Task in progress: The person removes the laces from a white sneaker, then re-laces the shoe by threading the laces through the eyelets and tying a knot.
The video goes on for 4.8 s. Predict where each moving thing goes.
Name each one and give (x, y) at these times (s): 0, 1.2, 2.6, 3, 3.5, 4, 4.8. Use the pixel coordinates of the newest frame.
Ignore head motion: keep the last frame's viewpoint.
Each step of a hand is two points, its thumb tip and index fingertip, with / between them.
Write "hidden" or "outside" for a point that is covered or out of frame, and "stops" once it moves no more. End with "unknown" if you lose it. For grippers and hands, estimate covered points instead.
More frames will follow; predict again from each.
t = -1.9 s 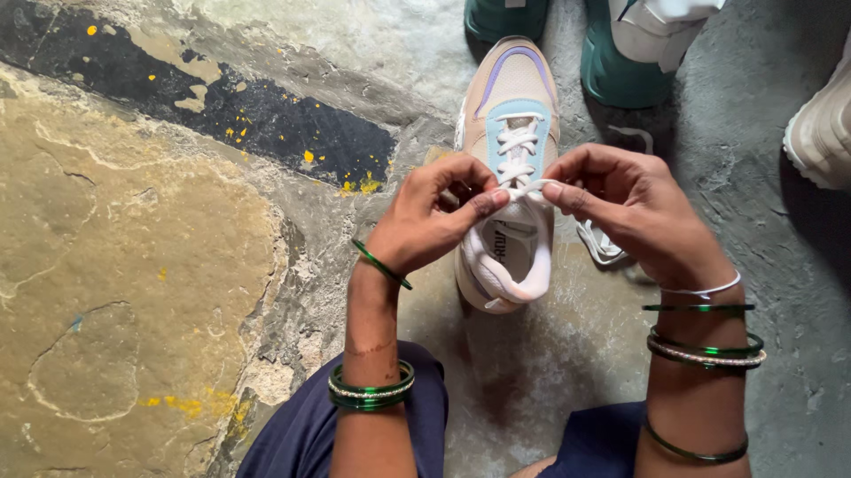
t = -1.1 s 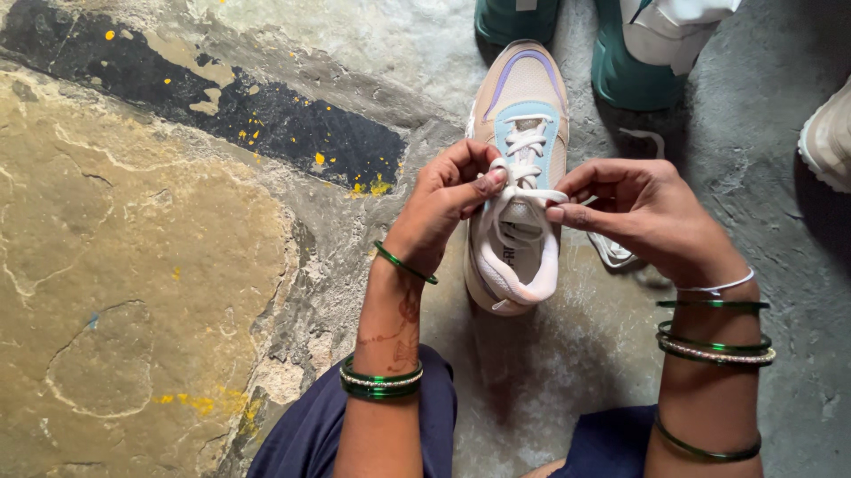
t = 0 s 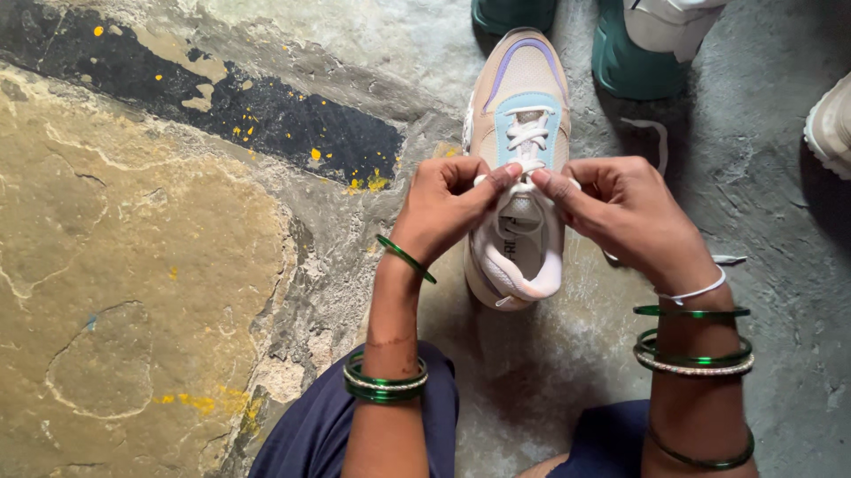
laced pastel sneaker: (519, 169) (553, 160) (548, 159) (557, 160) (564, 157) (573, 156) (581, 159)
left hand: (516, 167)/(499, 203) (543, 215)/(538, 108) (510, 212)/(547, 113) (548, 209)/(540, 98) (522, 155)/(542, 80) (541, 105)/(574, 85) (542, 112)/(579, 84)
right hand: (543, 181)/(546, 216) (557, 236)/(598, 101) (582, 238)/(602, 146) (552, 217)/(609, 84) (673, 232)/(611, 193) (673, 168)/(600, 142) (729, 183)/(604, 122)

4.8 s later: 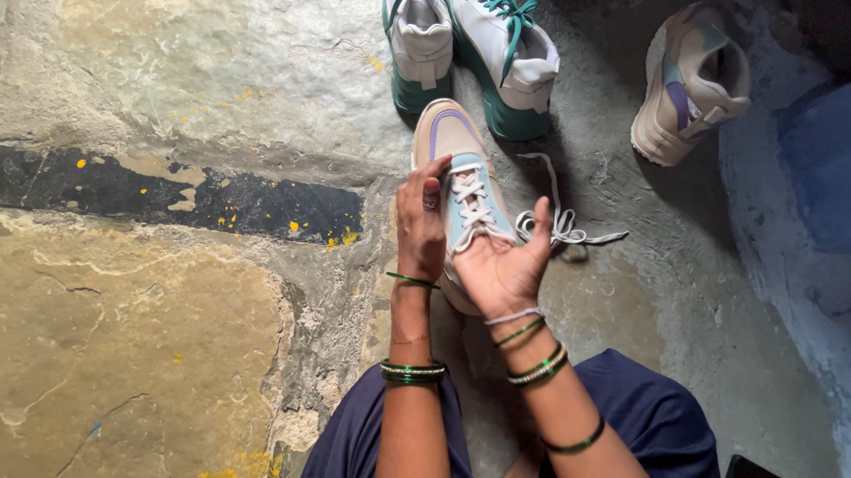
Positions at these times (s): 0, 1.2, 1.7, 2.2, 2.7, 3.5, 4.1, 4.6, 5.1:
laced pastel sneaker: (463, 203) (476, 202) (649, 96) (569, 41) (573, 67) stops
unlaced pastel sneaker: (690, 85) (690, 85) (690, 85) (690, 85) (690, 85) (712, 71) (723, 206) (484, 226) (472, 225)
loose white shoelace: (561, 226) (561, 226) (561, 226) (561, 226) (561, 226) (561, 226) (561, 226) (561, 226) (532, 234)
left hand: (428, 178)/(446, 158) (453, 183)/(453, 164) (386, 173)/(424, 158) (410, 169)/(438, 164) (417, 179)/(436, 176) (436, 182)/(433, 184) (453, 189)/(447, 191) (396, 176)/(403, 170) (483, 227)/(449, 171)
right hand: (550, 197)/(471, 179) (564, 237)/(494, 212) (778, 139)/(685, 82) outside/(572, 5) (687, 0)/(607, 57) (668, 146)/(718, 104) (699, 221)/(706, 193) (629, 309)/(590, 255) (533, 230)/(556, 224)

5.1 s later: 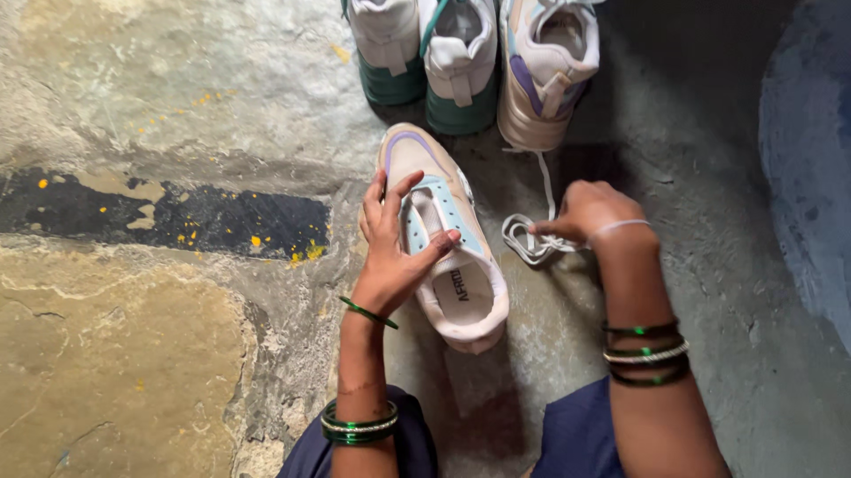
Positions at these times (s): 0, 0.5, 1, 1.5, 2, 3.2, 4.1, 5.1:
unlaced pastel sneaker: (441, 239) (428, 253) stops
loose white shoelace: (536, 236) (500, 266) (470, 286) (493, 264) (480, 295) (471, 289) (474, 271) (407, 241)
left hand: (457, 240)/(419, 177) (433, 255)/(423, 181) (421, 258)/(460, 243) (392, 238)/(409, 252) (396, 241)/(393, 264) (305, 201)/(322, 197) (332, 219)/(335, 214) (398, 223)/(363, 244)
right hand: (535, 232)/(567, 223) (519, 269)/(525, 262) (507, 259)/(478, 255) (540, 225)/(530, 218) (421, 244)/(403, 246) (416, 233)/(405, 232) (477, 194)/(451, 201) (418, 246)/(403, 236)

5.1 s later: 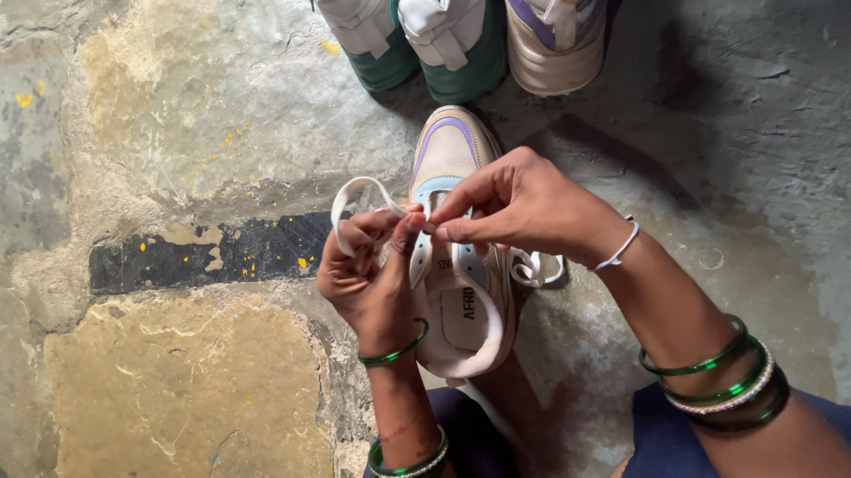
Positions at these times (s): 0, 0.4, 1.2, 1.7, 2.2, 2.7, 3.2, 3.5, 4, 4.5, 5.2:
loose white shoelace: (432, 228) (402, 259) (417, 242) (378, 251) (411, 239) (412, 254) (332, 263) (347, 238) (418, 214) (432, 227) (419, 226)
left hand: (411, 216)/(379, 249) (300, 233)/(297, 279) (409, 238)/(376, 276) (321, 238)/(311, 286) (404, 245)/(365, 203) (409, 249)/(404, 221) (220, 281)/(248, 279) (271, 253)/(286, 245) (459, 223)/(454, 230) (391, 231)/(393, 235) (444, 236)/(441, 253)
right hand: (441, 234)/(429, 223) (489, 254)/(477, 253) (444, 257)/(429, 256) (508, 287)/(488, 287) (489, 253)/(477, 251) (467, 271)/(457, 273) (541, 232)/(547, 211) (542, 215)/(550, 195) (478, 246)/(479, 236) (623, 186)/(616, 129) (477, 249)/(474, 239)

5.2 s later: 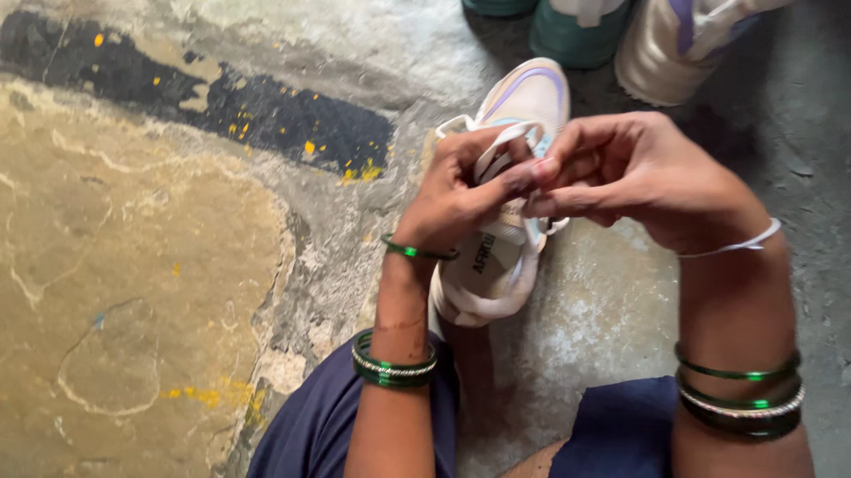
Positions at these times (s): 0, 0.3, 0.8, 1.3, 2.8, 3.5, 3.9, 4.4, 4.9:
loose white shoelace: (505, 149) (504, 148) (492, 136) (483, 131) (520, 111) (842, 145) outside outside (849, 146)
left hand: (542, 169)/(514, 186) (538, 166)/(514, 185) (508, 145)/(496, 167) (499, 143)/(475, 164) (390, 86)/(458, 93) (484, 134)/(512, 75) (535, 137)/(507, 45) (510, 187)/(496, 89) (496, 186)/(500, 101)
right hand: (555, 198)/(547, 188) (567, 210)/(553, 204) (591, 210)/(565, 174) (561, 196)/(551, 188) (646, 131)/(639, 117) (496, 162)/(498, 44) (551, 103)/(556, 88) (541, 131)/(531, 102) (532, 119)/(525, 90)

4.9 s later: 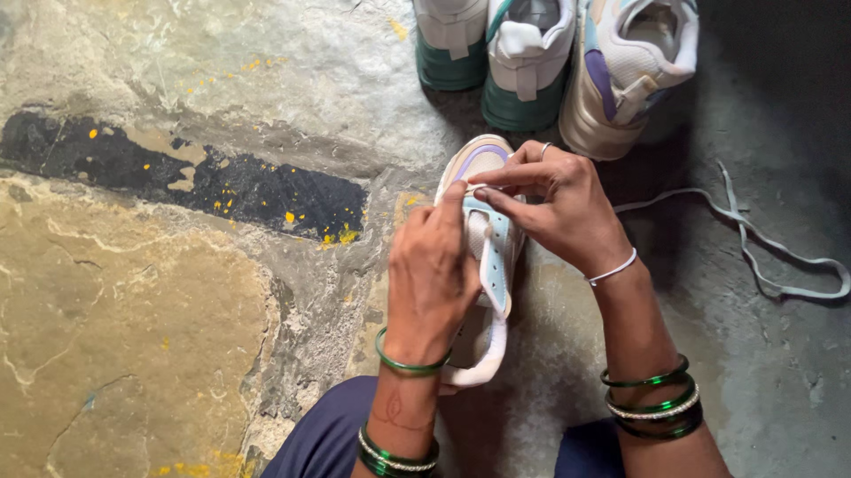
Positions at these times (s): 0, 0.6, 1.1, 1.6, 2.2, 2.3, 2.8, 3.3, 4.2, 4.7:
loose white shoelace: (726, 215) (707, 212) (688, 210) (685, 213) (695, 214) (699, 214) (699, 217) (691, 220) (684, 257) (662, 249)
left hand: (457, 250)/(454, 179) (461, 233)/(437, 166) (454, 235)/(451, 200) (456, 234)/(446, 192) (450, 231)/(449, 194) (450, 232)/(451, 194) (448, 231)/(444, 191) (454, 236)/(443, 184) (451, 239)/(450, 186) (451, 244)/(449, 187)
right hand: (483, 194)/(475, 171) (482, 198)/(484, 185) (473, 205)/(471, 192) (477, 221)/(468, 206) (480, 234)/(490, 220) (473, 236)/(480, 223) (467, 231)/(470, 223) (489, 261)/(504, 251) (484, 247)/(483, 241) (471, 264)/(480, 244)

